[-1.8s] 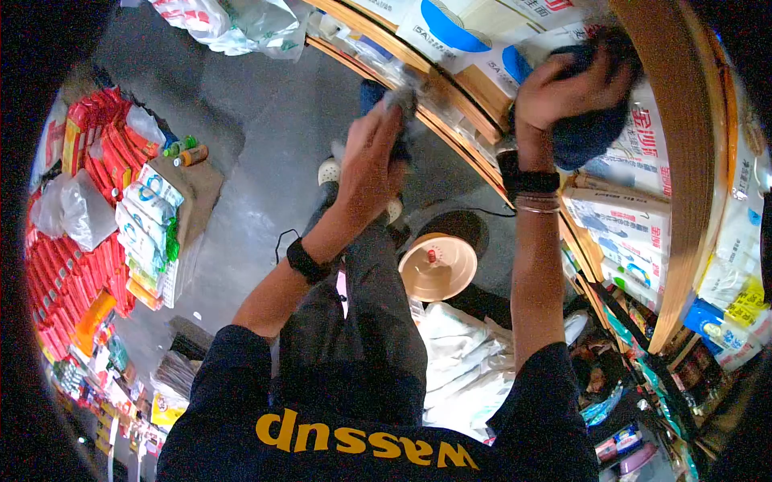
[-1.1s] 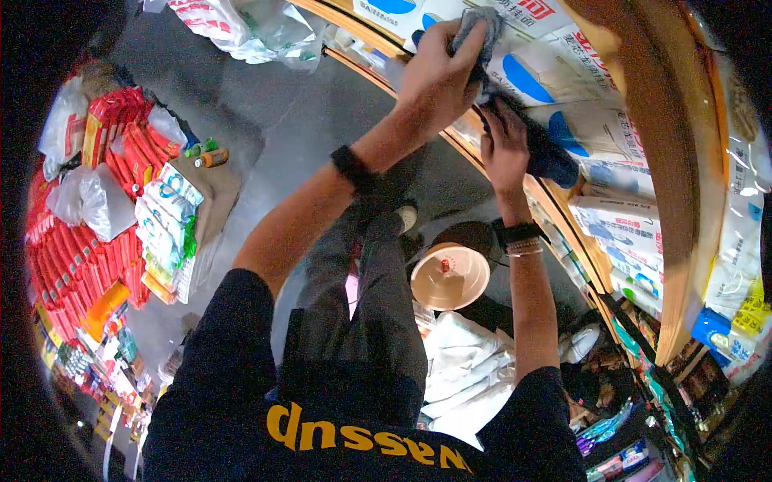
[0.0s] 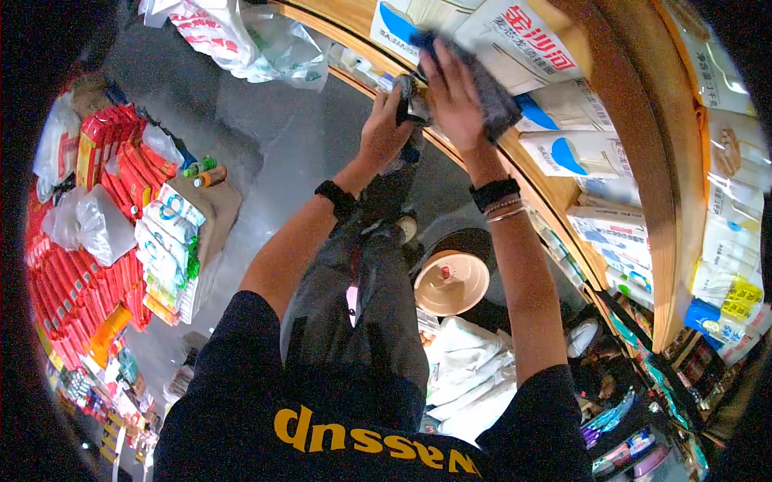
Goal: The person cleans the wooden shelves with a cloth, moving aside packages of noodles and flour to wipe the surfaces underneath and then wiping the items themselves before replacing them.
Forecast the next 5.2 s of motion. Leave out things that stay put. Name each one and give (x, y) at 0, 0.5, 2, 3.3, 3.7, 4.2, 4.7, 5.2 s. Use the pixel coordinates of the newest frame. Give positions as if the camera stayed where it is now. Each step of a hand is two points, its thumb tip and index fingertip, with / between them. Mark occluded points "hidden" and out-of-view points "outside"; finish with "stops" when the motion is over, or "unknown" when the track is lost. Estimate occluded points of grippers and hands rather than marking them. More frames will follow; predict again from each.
dark blue cloth: (485, 90) (482, 81) (381, 64) (464, 160) (516, 185) (505, 189) (511, 189) (511, 186)
gray-blue cloth: (410, 102) (350, 108) (305, 173) (399, 81) (416, 108) (433, 108) stops
left hand: (409, 120)/(399, 82) (355, 124)/(347, 90) (308, 187)/(301, 160) (397, 103)/(398, 67) (417, 130)/(406, 92) (441, 121)/(421, 82) (436, 121)/(418, 81) (432, 116)/(416, 78)
right hand: (429, 90)/(428, 55) (499, 100)/(478, 68) (380, 68)/(362, 43) (488, 164)/(485, 141) (517, 200)/(528, 179) stops

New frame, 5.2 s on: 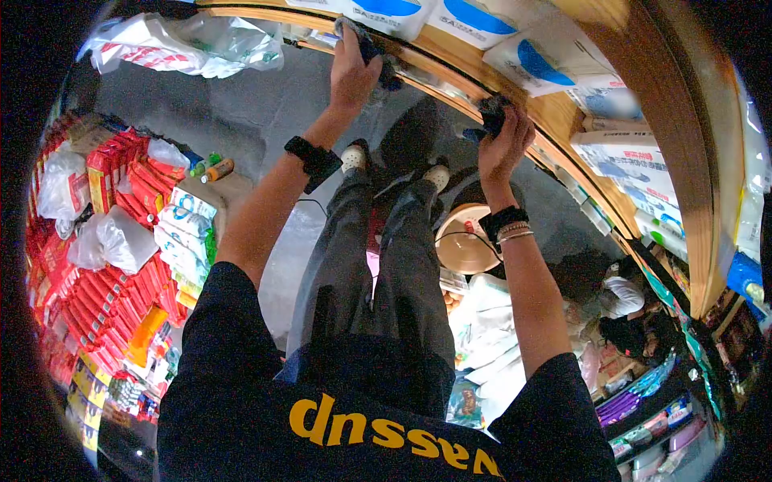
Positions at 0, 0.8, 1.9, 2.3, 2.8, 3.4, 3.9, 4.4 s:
dark blue cloth: (490, 116) (486, 128) (566, 194) (588, 212) (592, 218) (589, 214) (549, 174) (560, 176)
gray-blue cloth: (368, 51) (446, 86) (476, 102) (477, 98) (477, 101) (474, 101) stops
left hand: (377, 58)/(344, 26) (441, 115)/(450, 76) (477, 123)/(480, 85) (480, 123)/(477, 86) (473, 118)/(479, 90) (476, 121)/(482, 87) (468, 116)/(480, 87) (466, 115)/(478, 89)
right hand: (496, 129)/(506, 105) (505, 138)/(515, 113) (576, 201)/(596, 182) (608, 228)/(621, 215) (614, 242)/(622, 235) (615, 216)/(623, 219) (555, 166)/(566, 173) (570, 187)/(589, 174)

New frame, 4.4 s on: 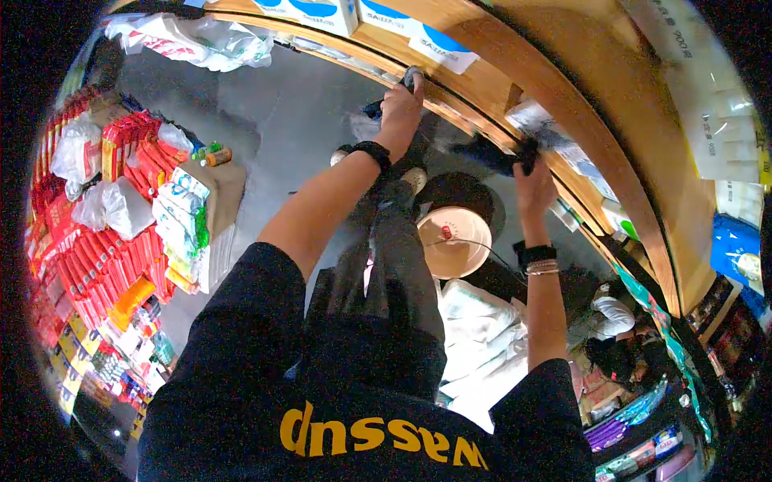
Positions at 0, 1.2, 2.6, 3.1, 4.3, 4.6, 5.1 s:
dark blue cloth: (504, 155) (477, 125) (462, 127) (461, 122) (482, 123) (484, 101) (459, 121)
gray-blue cloth: (408, 84) (406, 84) (374, 64) (372, 62) (363, 66) (374, 73) (382, 54)
left hand: (405, 99)/(415, 74) (405, 98)/(411, 73) (366, 87)/(376, 47) (367, 83)/(375, 42) (360, 81)/(367, 44) (378, 81)/(362, 47) (383, 66)/(378, 39)
right hand: (516, 166)/(537, 153) (470, 131)/(492, 120) (471, 127)/(499, 106) (470, 126)/(502, 112) (489, 120)/(510, 103) (500, 94)/(515, 78) (465, 128)/(473, 105)

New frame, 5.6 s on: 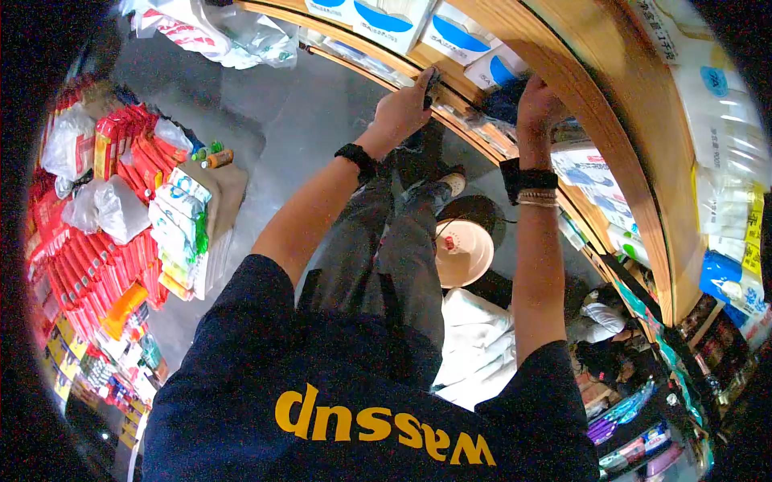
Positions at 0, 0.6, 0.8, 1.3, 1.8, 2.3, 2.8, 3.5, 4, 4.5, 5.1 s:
dark blue cloth: (507, 102) (516, 109) (513, 111) (571, 187) (547, 166) (545, 178) (547, 186) (548, 190) (554, 190) (552, 192) (546, 192)
gray-blue cloth: (429, 88) (428, 90) (428, 90) (431, 92) (429, 93) (457, 129) (532, 162) (526, 163) (579, 156) (568, 162) (525, 161)
left hand: (425, 109)/(426, 69) (423, 109)/(425, 69) (426, 109)/(426, 71) (433, 109)/(425, 71) (436, 109)/(423, 70) (453, 142)/(455, 107) (529, 177)/(533, 144) (519, 184)/(530, 150) (580, 169)/(584, 139) (563, 178)/(570, 139) (514, 186)/(529, 153)
right hand: (541, 68)/(556, 57) (487, 115)/(481, 90) (489, 126)/(487, 101) (621, 186)/(646, 196) (542, 170)/(539, 153) (544, 187)/(556, 172) (545, 200)/(557, 184) (545, 201)/(558, 185) (544, 197)/(558, 187) (543, 197)/(558, 184) (551, 198)/(568, 189)

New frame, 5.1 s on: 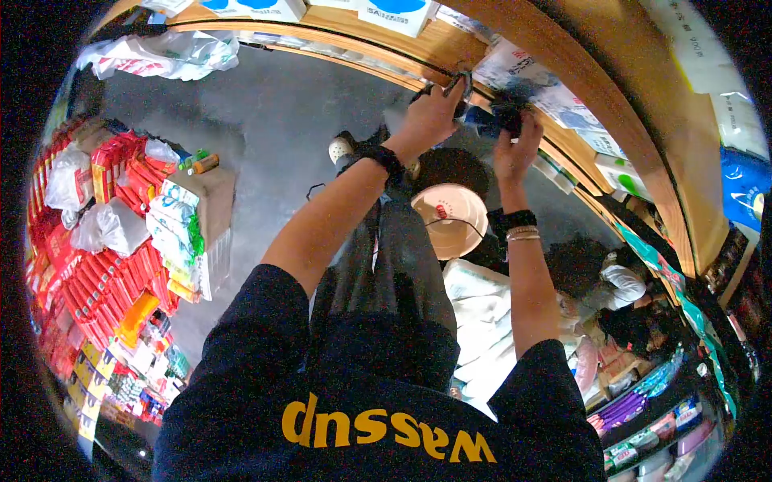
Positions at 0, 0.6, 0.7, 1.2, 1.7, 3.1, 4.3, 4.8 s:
dark blue cloth: (495, 119) (523, 102) (518, 101) (506, 110) (563, 133) (541, 130) (542, 132) (536, 137)
gray-blue cloth: (458, 89) (460, 93) (457, 92) (457, 91) (459, 92) (454, 90) (414, 67) (411, 75)
left hand: (454, 120)/(461, 79) (454, 123)/(461, 80) (452, 123)/(459, 80) (447, 116)/(459, 79) (449, 116)/(461, 81) (443, 118)/(454, 81) (419, 95)/(408, 56) (412, 105)/(405, 64)
right hand: (503, 126)/(522, 111) (532, 100)/(567, 97) (519, 100)/(542, 96) (502, 113)/(526, 105) (627, 131)/(640, 132) (550, 130)/(563, 135) (543, 133)/(566, 137) (536, 139)/(563, 139)

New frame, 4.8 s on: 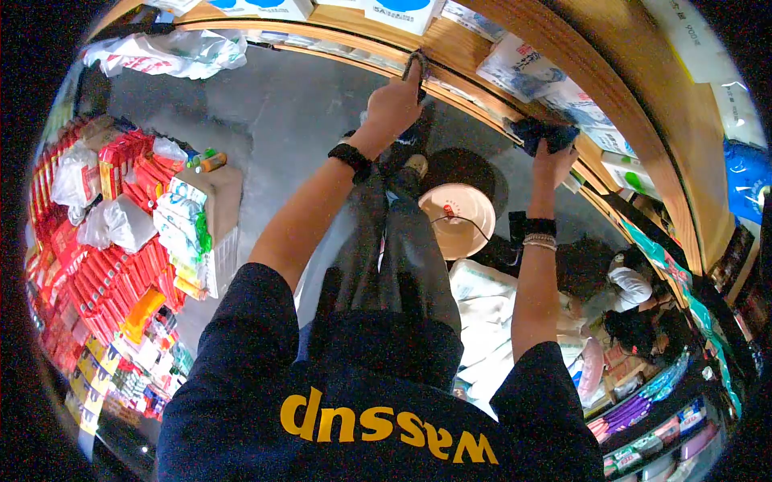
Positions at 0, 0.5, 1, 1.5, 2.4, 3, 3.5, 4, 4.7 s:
dark blue cloth: (542, 135) (499, 106) (523, 142) (577, 190) (498, 121) (443, 90) (490, 157) (450, 174) (377, 196)
gray-blue cloth: (417, 72) (415, 72) (415, 72) (416, 70) (354, 53) (329, 52) (440, 78) (387, 171) (339, 240)
left hand: (419, 103)/(411, 62) (417, 100)/(410, 57) (414, 98)/(408, 56) (423, 96)/(415, 56) (352, 70)/(358, 38) (335, 56)/(316, 25) (439, 101)/(438, 64) (408, 181)/(399, 138) (352, 201)/(368, 179)
right hand: (542, 137)/(569, 137) (488, 119)/(518, 101) (533, 156)/(555, 139) (593, 188)/(611, 189) (502, 122)/(525, 118) (443, 92)/(474, 76) (487, 161)/(504, 152) (451, 196)/(463, 164) (396, 210)/(406, 162)

